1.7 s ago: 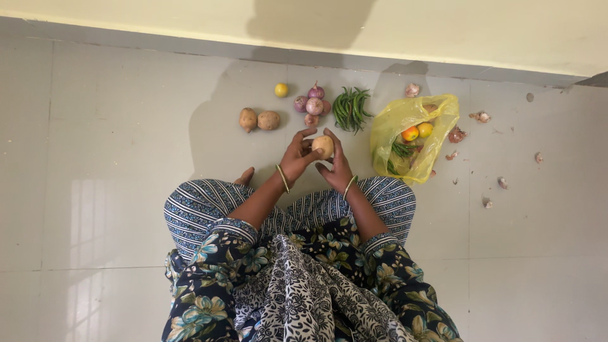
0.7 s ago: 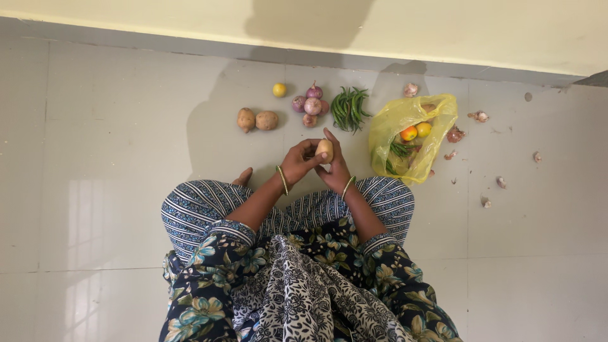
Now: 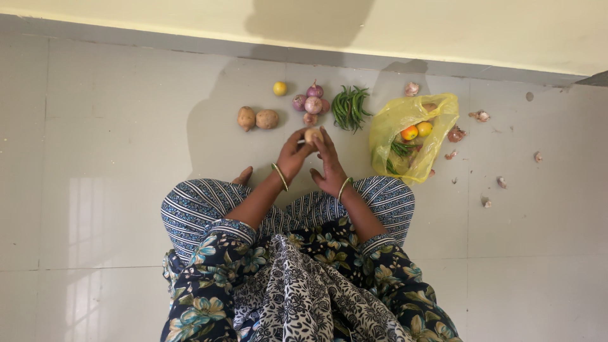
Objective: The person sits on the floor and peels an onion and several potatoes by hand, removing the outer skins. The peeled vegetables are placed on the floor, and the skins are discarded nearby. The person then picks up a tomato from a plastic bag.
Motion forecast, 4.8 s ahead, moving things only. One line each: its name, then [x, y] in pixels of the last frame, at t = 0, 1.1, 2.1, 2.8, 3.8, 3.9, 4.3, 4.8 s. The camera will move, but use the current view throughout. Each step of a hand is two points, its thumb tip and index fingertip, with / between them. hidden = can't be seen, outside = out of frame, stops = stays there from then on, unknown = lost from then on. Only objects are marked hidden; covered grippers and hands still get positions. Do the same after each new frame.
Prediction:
light brown potato: [313, 137] [304, 135] [306, 136] [310, 130] [261, 95] [260, 95] [262, 96] [266, 96]
left hand: [312, 144]/[311, 129] [309, 139]/[302, 128] [308, 139]/[291, 122] [315, 138]/[294, 111] [258, 108]/[260, 81] [258, 107]/[260, 87] [264, 108]/[261, 91] [270, 98]/[267, 77]
right hand: [313, 171]/[315, 134] [312, 171]/[317, 133] [308, 173]/[318, 133] [306, 175]/[310, 143] [305, 176]/[298, 152] [305, 176]/[298, 153] [310, 170]/[304, 150] [404, 144]/[401, 136]

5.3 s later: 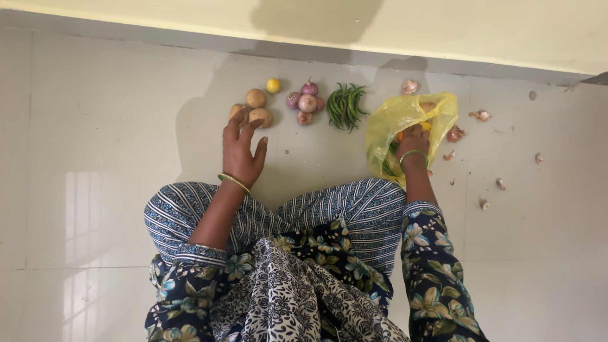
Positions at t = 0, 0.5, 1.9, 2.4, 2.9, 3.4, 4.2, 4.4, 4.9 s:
red and yellow tomato: [404, 135] hidden [308, 167] [296, 149] [305, 165] [291, 145] [304, 157] [298, 148] [298, 159]
left hand: [264, 140]/[261, 120] [269, 140]/[265, 121] [312, 171]/[307, 156] [289, 143]/[289, 137] [310, 169]/[307, 154] [295, 148]/[287, 133] [306, 165]/[293, 131] [301, 153]/[293, 133] [308, 166]/[301, 143]
right hand: [402, 145]/[406, 129] [394, 155]/[399, 147] [298, 176]/[304, 150] [300, 173]/[310, 138] [297, 176]/[304, 147] [300, 174]/[305, 142] [300, 172]/[308, 143] [300, 172]/[307, 141] [298, 177]/[302, 146]

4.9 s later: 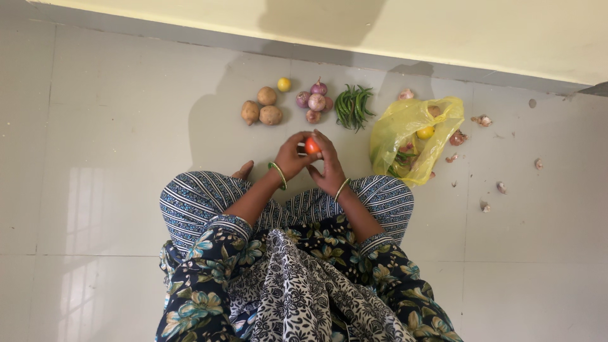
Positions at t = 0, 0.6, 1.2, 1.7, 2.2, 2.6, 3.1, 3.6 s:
red and yellow tomato: [313, 145] [309, 136] [319, 151] [304, 136] [318, 149] [320, 146] [306, 139] [321, 151]
left hand: [318, 157]/[312, 135] [314, 145]/[307, 126] [322, 161]/[318, 146] [310, 142]/[299, 130] [322, 155]/[317, 144] [317, 147]/[316, 139] [309, 139]/[304, 131] [320, 153]/[320, 141]

